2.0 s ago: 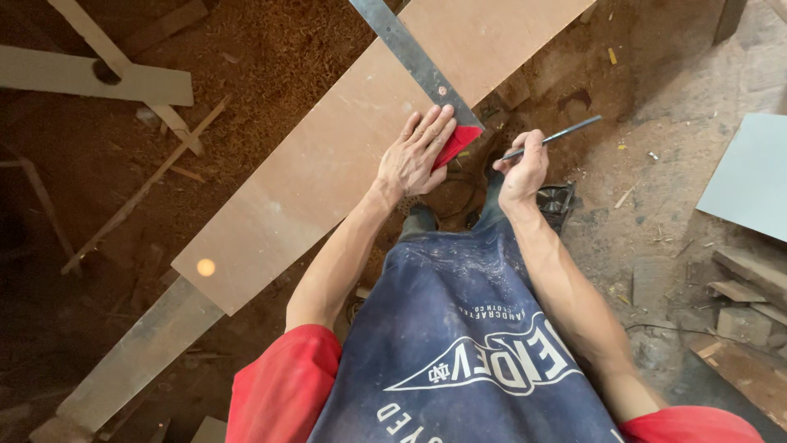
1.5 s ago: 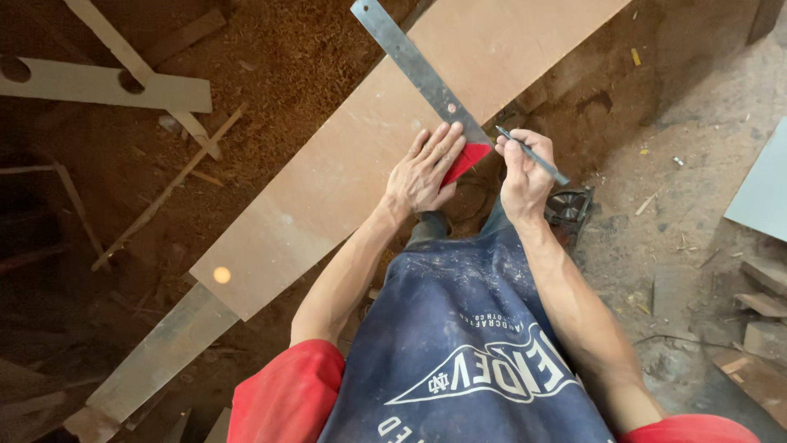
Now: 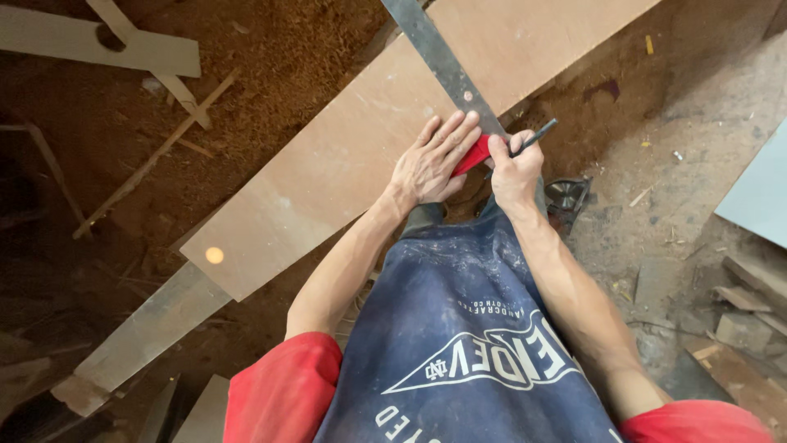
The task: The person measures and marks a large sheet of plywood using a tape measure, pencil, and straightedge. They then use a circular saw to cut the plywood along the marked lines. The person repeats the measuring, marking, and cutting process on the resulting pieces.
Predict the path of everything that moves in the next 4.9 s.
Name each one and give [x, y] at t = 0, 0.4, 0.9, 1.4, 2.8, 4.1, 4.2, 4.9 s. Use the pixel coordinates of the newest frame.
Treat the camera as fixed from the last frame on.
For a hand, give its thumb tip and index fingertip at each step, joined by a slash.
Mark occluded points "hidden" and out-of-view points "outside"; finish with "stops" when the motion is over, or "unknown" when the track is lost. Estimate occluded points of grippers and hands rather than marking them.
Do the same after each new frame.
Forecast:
metal try square with red handle: [456, 84] [456, 85] [452, 81] [450, 76] [448, 119] [441, 85] stops
dark pencil: [531, 139] [532, 139] [528, 138] [471, 26] [548, 156] [587, 137] [588, 134] [565, 129]
left hand: [460, 181]/[475, 127] [461, 180]/[477, 126] [457, 184]/[477, 128] [460, 186]/[477, 131] [430, 186]/[437, 169] [396, 39]/[386, 33] stops
right hand: [494, 138]/[511, 151] [494, 137]/[511, 151] [494, 136]/[511, 153] [463, 27]/[460, 20] [555, 143]/[547, 148] [601, 126]/[592, 128] [601, 123]/[591, 125] [570, 120]/[561, 120]

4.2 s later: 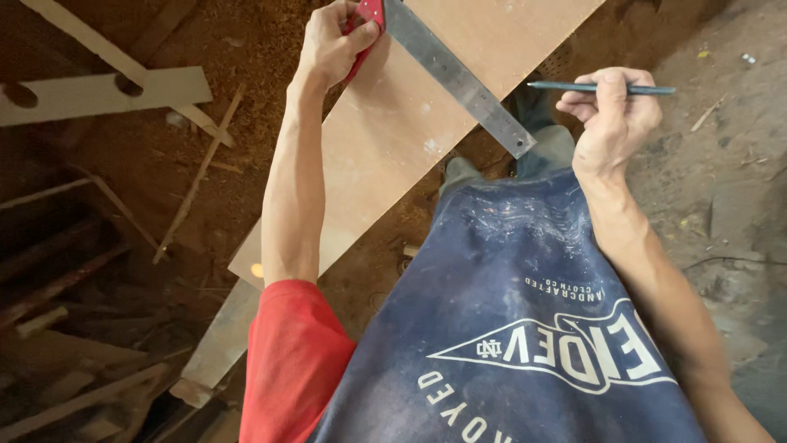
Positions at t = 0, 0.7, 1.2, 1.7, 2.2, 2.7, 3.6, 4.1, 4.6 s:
metal try square with red handle: [435, 59] [438, 55] [434, 48] [443, 45] [550, 206] [534, 126] [545, 97] stops
dark pencil: [601, 87] [571, 90] [474, 29] [551, 104] [613, 208] hidden hidden hidden hidden
red and grey circular saw: [610, 144] [610, 144] [610, 144] [610, 144] [610, 144] [610, 144] [605, 141] [608, 222] [568, 253]
long plywood board: [412, 105] [412, 105] [412, 105] [412, 105] [412, 105] [412, 105] [412, 105] [412, 105] [370, 130]
left hand: [372, 28]/[363, 20] [376, 28]/[367, 19] [378, 27]/[367, 16] [381, 24]/[370, 9] [526, 222]/[532, 204] [487, 203]/[481, 201] [541, 174]/[536, 169] [496, 213]/[491, 209] [371, 199]/[372, 163]
right hand: [615, 72]/[605, 76] [575, 79]/[566, 80] [467, 30]/[466, 17] [533, 102]/[532, 97] [604, 180]/[578, 187] [508, 159]/[514, 160] [561, 165]/[566, 153] [604, 217]/[615, 203] [556, 267]/[563, 262]

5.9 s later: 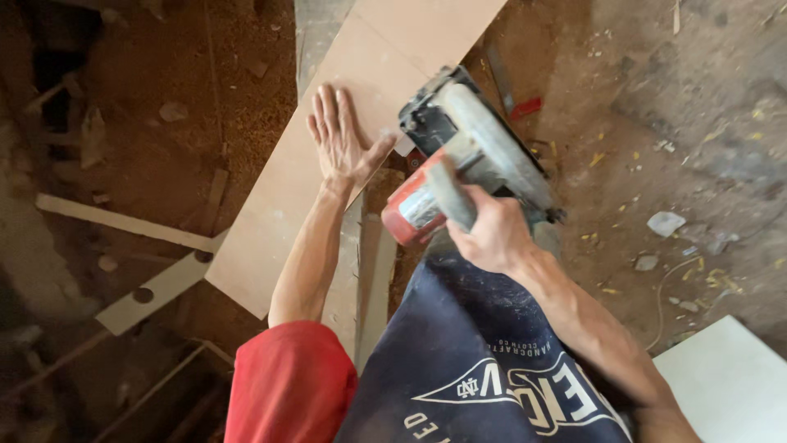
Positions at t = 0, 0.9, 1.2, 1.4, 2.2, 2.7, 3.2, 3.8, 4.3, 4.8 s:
red and grey circular saw: [467, 166] [506, 94] [497, 89] [491, 92] [487, 89] [487, 80] [479, 70] [455, 67] [439, 58] [430, 51]
long plywood board: [357, 105] [366, 92] [366, 90] [365, 88] [367, 87] [367, 88] [367, 89] [383, 83] [398, 68] [396, 67]
left hand: [395, 137]/[338, 90] [387, 131]/[331, 85] [384, 131]/[330, 88] [385, 131]/[331, 88] [384, 130]/[333, 87] [384, 130]/[333, 88] [380, 133]/[331, 91] [364, 128]/[332, 91] [370, 128]/[334, 92] [350, 119]/[335, 94]
right hand: [452, 219]/[459, 191] [433, 204]/[433, 166] [432, 202]/[428, 158] [430, 205]/[426, 160] [428, 203]/[424, 152] [424, 204]/[422, 154] [414, 196]/[413, 148] [404, 187]/[403, 136] [390, 178]/[388, 133] [386, 170]/[382, 125]

